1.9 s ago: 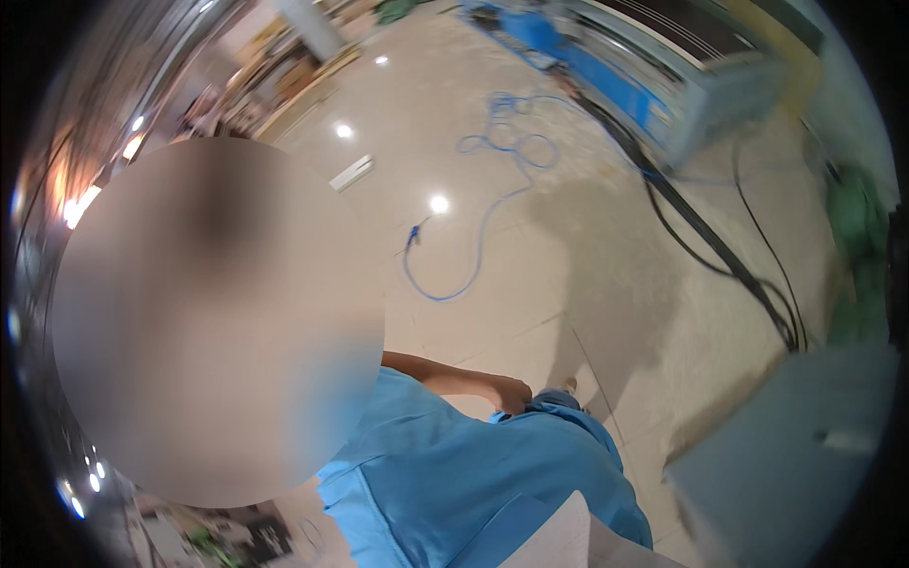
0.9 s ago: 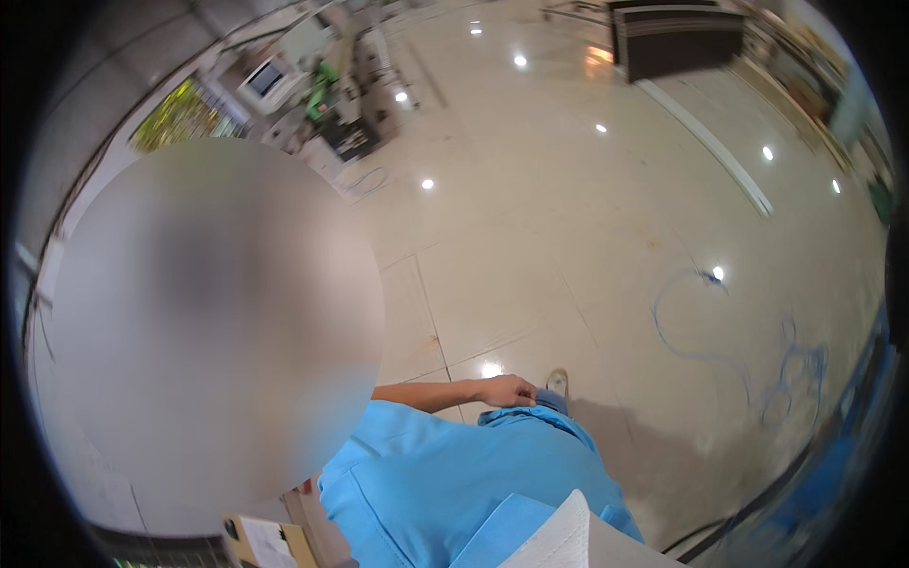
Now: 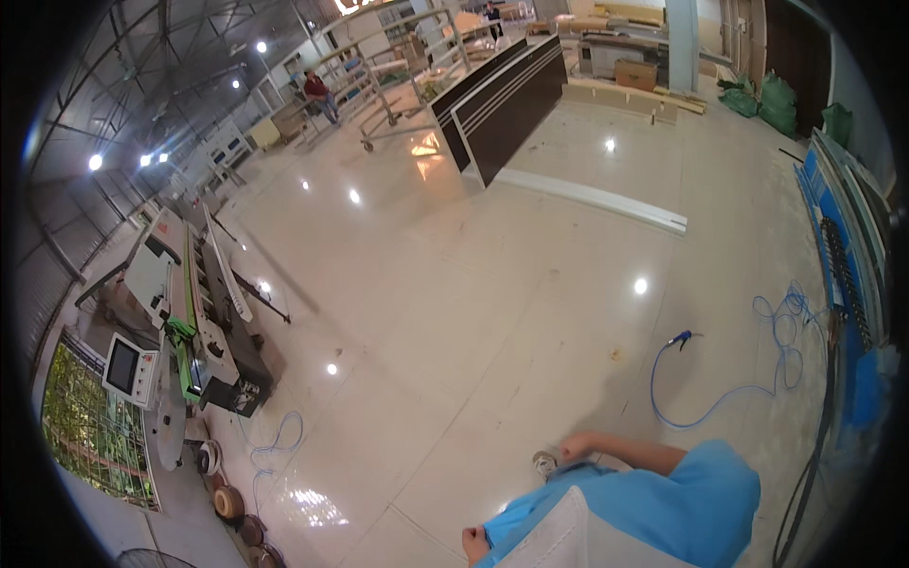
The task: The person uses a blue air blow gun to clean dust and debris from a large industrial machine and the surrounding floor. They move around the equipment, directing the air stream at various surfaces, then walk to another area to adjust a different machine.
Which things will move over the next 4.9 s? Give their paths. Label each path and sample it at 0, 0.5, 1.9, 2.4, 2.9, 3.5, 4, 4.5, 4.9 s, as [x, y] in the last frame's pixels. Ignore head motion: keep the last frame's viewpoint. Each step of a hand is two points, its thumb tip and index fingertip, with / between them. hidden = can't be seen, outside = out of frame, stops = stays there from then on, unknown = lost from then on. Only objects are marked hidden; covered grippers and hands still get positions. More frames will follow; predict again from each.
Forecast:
left hand: [480, 526]/[480, 530] [415, 429]/[415, 435] [290, 422]/[291, 426] [257, 515]/[264, 516] [266, 552]/[271, 551] [178, 517]/[180, 518] [180, 508]/[182, 510] [166, 438]/[168, 442] [160, 394]/[163, 397]
right hand: [564, 465]/[574, 459] [438, 381]/[445, 376] [292, 412]/[296, 410] [228, 478]/[233, 476] [173, 506]/[178, 508] [155, 486]/[158, 486] [145, 462]/[147, 461] [150, 426]/[152, 424] [156, 409]/[160, 409]

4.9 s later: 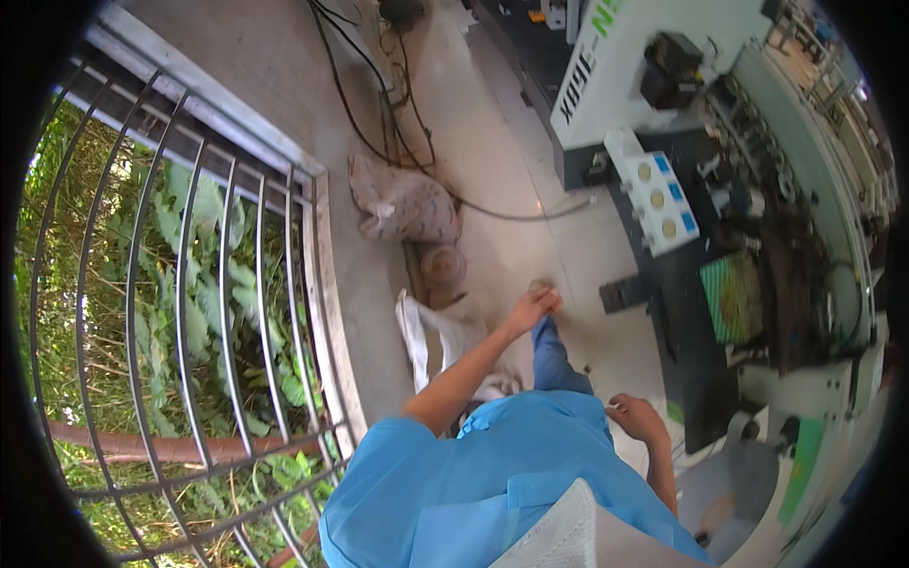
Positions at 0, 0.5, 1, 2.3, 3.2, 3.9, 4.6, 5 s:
left hand: [553, 293]/[557, 303] [406, 282]/[412, 287] [418, 204]/[424, 205] [462, 139]/[466, 141] [583, 295]/[577, 293] [661, 426]/[637, 427] [646, 438]/[640, 446] [593, 456]/[590, 457]
right hand: [608, 412]/[614, 405] [455, 52]/[453, 49] outside [380, 15]/[382, 16] [429, 292]/[432, 285] outside [492, 539]/[486, 535] outside

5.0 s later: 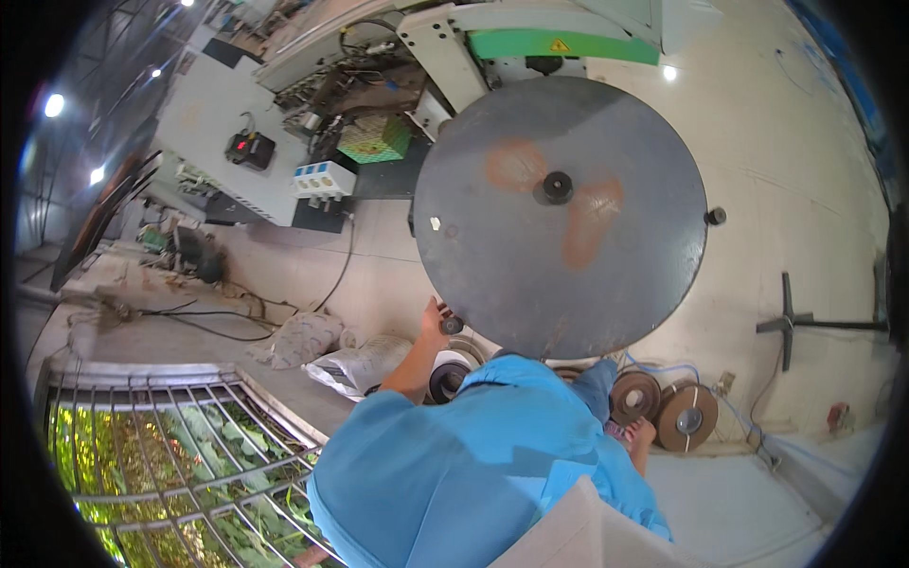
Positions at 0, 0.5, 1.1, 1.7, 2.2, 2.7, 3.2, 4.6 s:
left hand: [433, 295]/[447, 298] [357, 174]/[355, 173] [368, 124]/[363, 118] [366, 127]/[365, 122] [372, 126]/[373, 125] [372, 126]/[372, 121] [353, 127]/[364, 135] [366, 127]/[374, 130]
right hand: [642, 414]/[638, 417] [690, 355]/[688, 356] [541, 440]/[537, 444] [509, 410]/[506, 414] [389, 370]/[391, 375] [366, 360]/[360, 361] [345, 129]/[357, 112] [367, 117]/[369, 126]

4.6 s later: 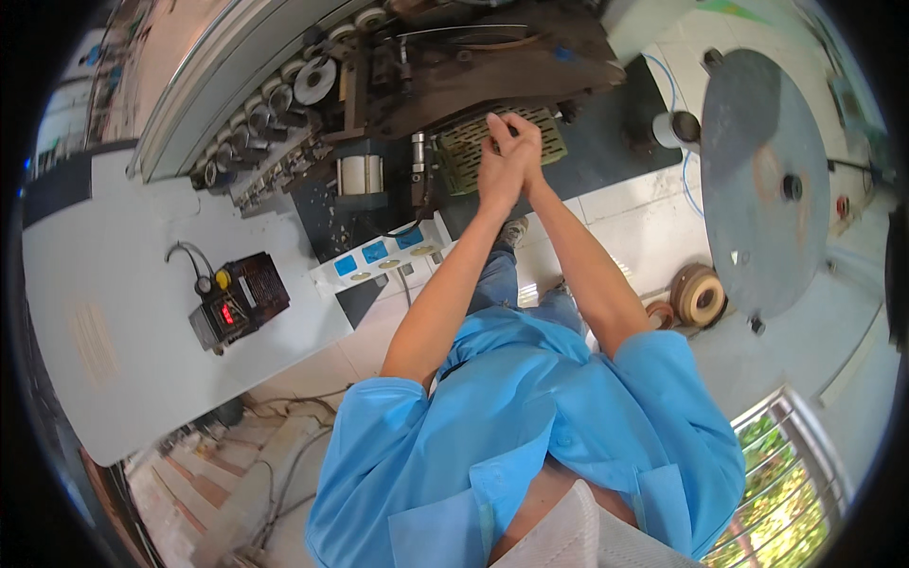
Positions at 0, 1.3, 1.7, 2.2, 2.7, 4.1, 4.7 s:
left hand: [528, 139]/[500, 134] [502, 118]/[492, 117] [497, 119]/[488, 115] [505, 129]/[488, 124] [509, 122]/[498, 116] [536, 105]/[524, 103] unknown
right hand: [492, 116]/[498, 131] [470, 101]/[469, 111] [475, 99]/[473, 113] [484, 105]/[480, 118] [491, 99]/[486, 112] [702, 379]/[700, 376] [831, 354]/[834, 356]

